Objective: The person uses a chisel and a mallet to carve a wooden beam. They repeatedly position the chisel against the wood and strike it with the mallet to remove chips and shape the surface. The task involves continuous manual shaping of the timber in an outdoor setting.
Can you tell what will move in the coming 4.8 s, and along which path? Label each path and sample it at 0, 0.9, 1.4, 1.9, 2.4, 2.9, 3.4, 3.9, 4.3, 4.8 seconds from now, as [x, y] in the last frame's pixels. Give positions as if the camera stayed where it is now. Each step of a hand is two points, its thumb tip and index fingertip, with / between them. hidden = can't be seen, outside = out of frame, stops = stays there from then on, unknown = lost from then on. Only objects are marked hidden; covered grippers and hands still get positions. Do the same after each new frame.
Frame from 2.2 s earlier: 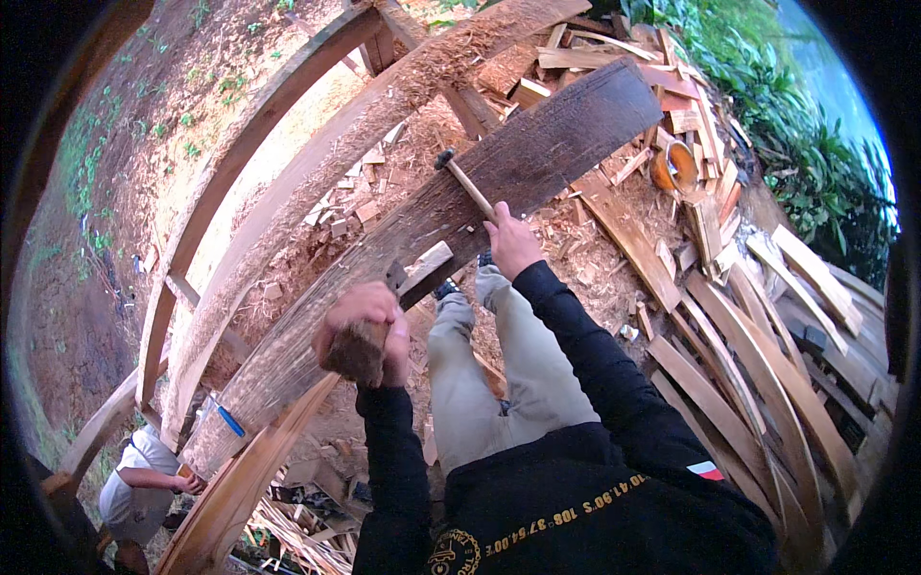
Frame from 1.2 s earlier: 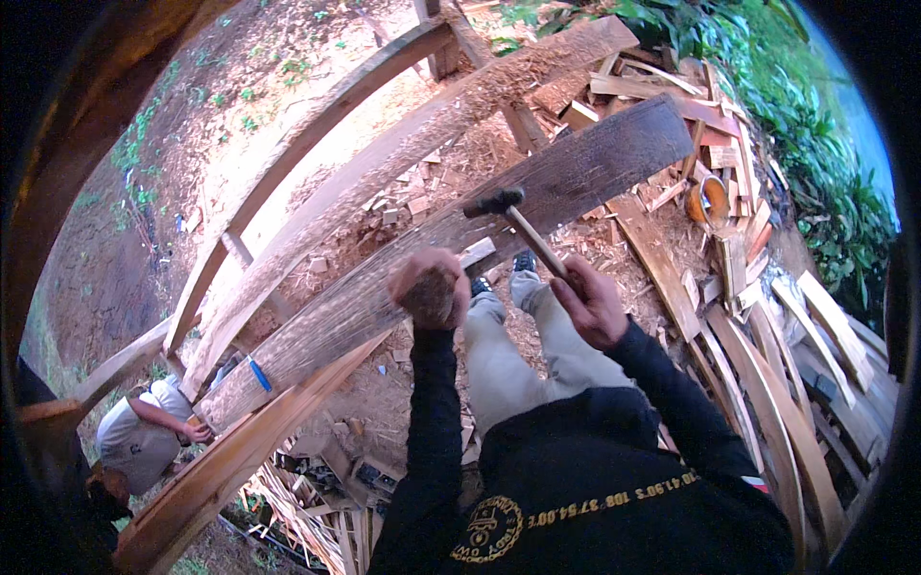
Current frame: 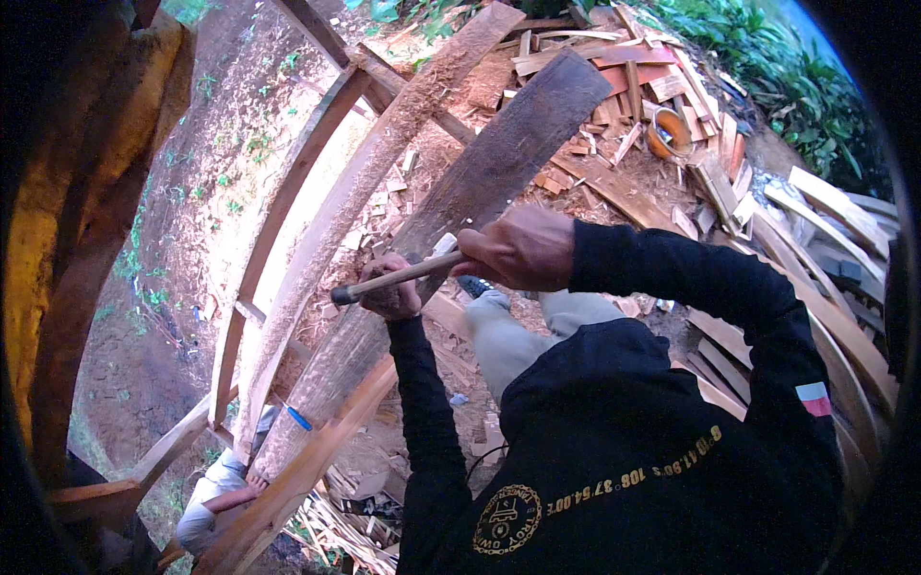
hammer with wooden handle: [406, 275] [401, 270] [344, 260] [330, 264] [329, 303] [355, 318] [406, 279] [320, 299] [362, 278] [395, 286]
chisel with thick wooden handle: [381, 292] [376, 273] [387, 290] [390, 288] [386, 294] [385, 277] [396, 276] [392, 289] [399, 272] [395, 269]
left hand: [385, 264]/[387, 262] [406, 256]/[394, 257] [410, 265]/[400, 266] [414, 264]/[398, 256] [407, 265]/[395, 265] [410, 261]/[398, 256] [412, 253]/[408, 255] [421, 265]/[407, 262] [410, 257]/[407, 257] [420, 260]/[412, 255]
right hand: [470, 276]/[488, 256] [449, 278]/[467, 256] [419, 267]/[444, 253] [412, 276]/[439, 254] [435, 292]/[456, 259] [445, 297]/[453, 264] [457, 275]/[471, 257] [398, 302]/[419, 279] [411, 308]/[436, 297] [467, 357]/[495, 349]

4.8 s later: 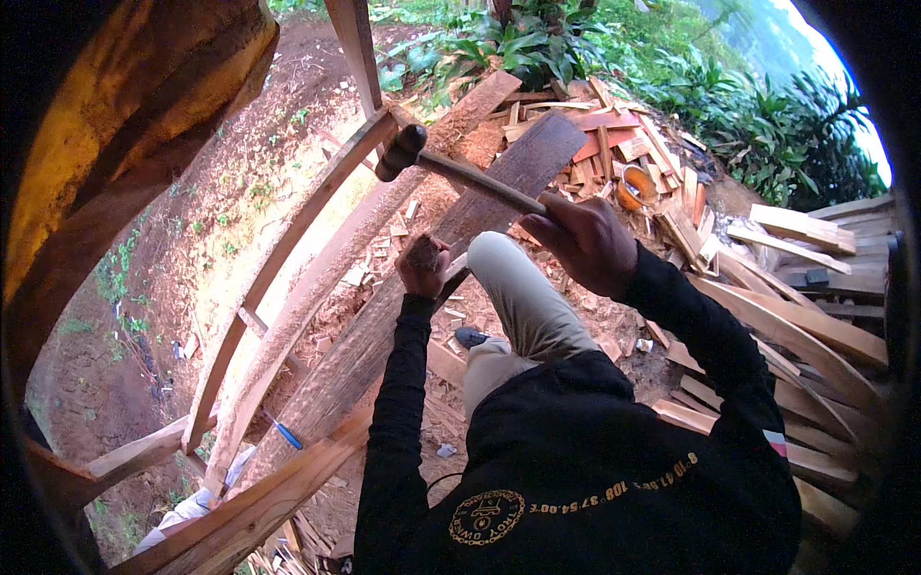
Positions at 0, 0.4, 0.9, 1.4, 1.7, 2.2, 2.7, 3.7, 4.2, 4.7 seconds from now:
hammer with wooden handle: [478, 180] [399, 203] [379, 201] [423, 260] [410, 254] [370, 261] [330, 263] [341, 255] [338, 217] [345, 185]
chisel with thick wooden handle: [423, 257] [426, 275] [411, 282] [409, 282] [407, 287] [412, 299] [413, 306] [394, 291] [432, 246] [424, 248]
left hand: [446, 250]/[438, 246] [453, 258]/[444, 255] [438, 272]/[432, 267] [430, 273]/[421, 267] [437, 276]/[427, 274] [438, 284]/[424, 271] [436, 287]/[421, 277] [422, 286]/[413, 275] [454, 238]/[450, 231] [439, 243]/[438, 238]
right hand: [526, 231]/[542, 232] [454, 236]/[468, 241] [426, 212]/[449, 222] [461, 257]/[477, 243] [447, 255]/[463, 239] [418, 257]/[442, 241] [396, 261]/[420, 245] [400, 247]/[415, 232] [398, 214]/[417, 203] [409, 186]/[428, 177]

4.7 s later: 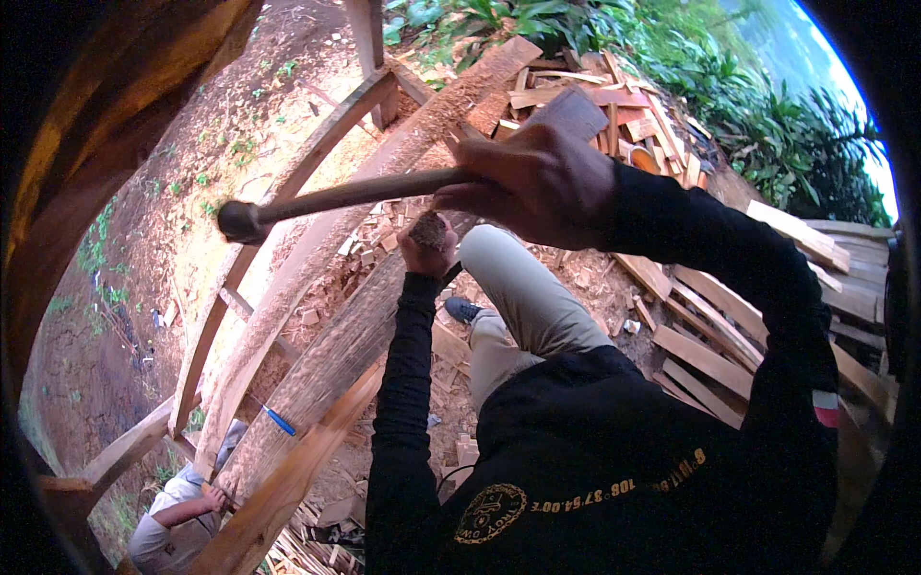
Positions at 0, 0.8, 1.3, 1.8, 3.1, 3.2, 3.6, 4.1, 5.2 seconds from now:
hammer with wooden handle: [357, 193] [376, 127] [454, 225] [342, 211] [452, 248] [437, 246] [419, 227] [323, 237] [303, 215]
chisel with thick wooden handle: [427, 233] [411, 241] [421, 249] [408, 261] [418, 242] [407, 248] [410, 250] [402, 258] [397, 269]
left hand: [445, 229]/[442, 222] [439, 237]/[437, 230] [439, 237]/[432, 230] [428, 246]/[424, 241] [420, 231]/[423, 227] [417, 232]/[417, 228] [424, 234]/[423, 223] [433, 234]/[432, 235] [422, 261]/[416, 258]
right hand: [449, 202]/[469, 187] [465, 184]/[476, 179] [480, 229]/[500, 221] [422, 225]/[454, 210] [484, 254]/[499, 249] [482, 259]/[499, 256] [460, 240]/[477, 236] [406, 249]/[432, 244] [375, 265]/[417, 255]

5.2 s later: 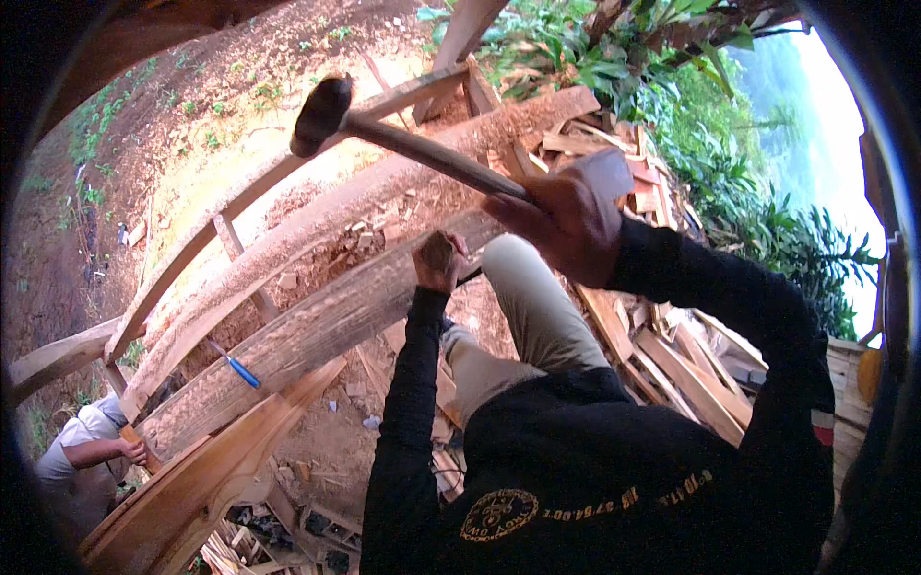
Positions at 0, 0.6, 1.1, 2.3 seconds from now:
hammer with wooden handle: [429, 154] [420, 253] [409, 250] [514, 220]
chisel with thick wooden handle: [436, 256] [424, 271] [420, 271] [419, 315]
left hand: [464, 256]/[459, 251] [458, 264]/[449, 251] [451, 269]/[444, 262] [428, 337]/[409, 324]
right hand: [494, 231]/[521, 240] [475, 273]/[480, 258] [474, 266]/[478, 256] [487, 254]/[503, 260]

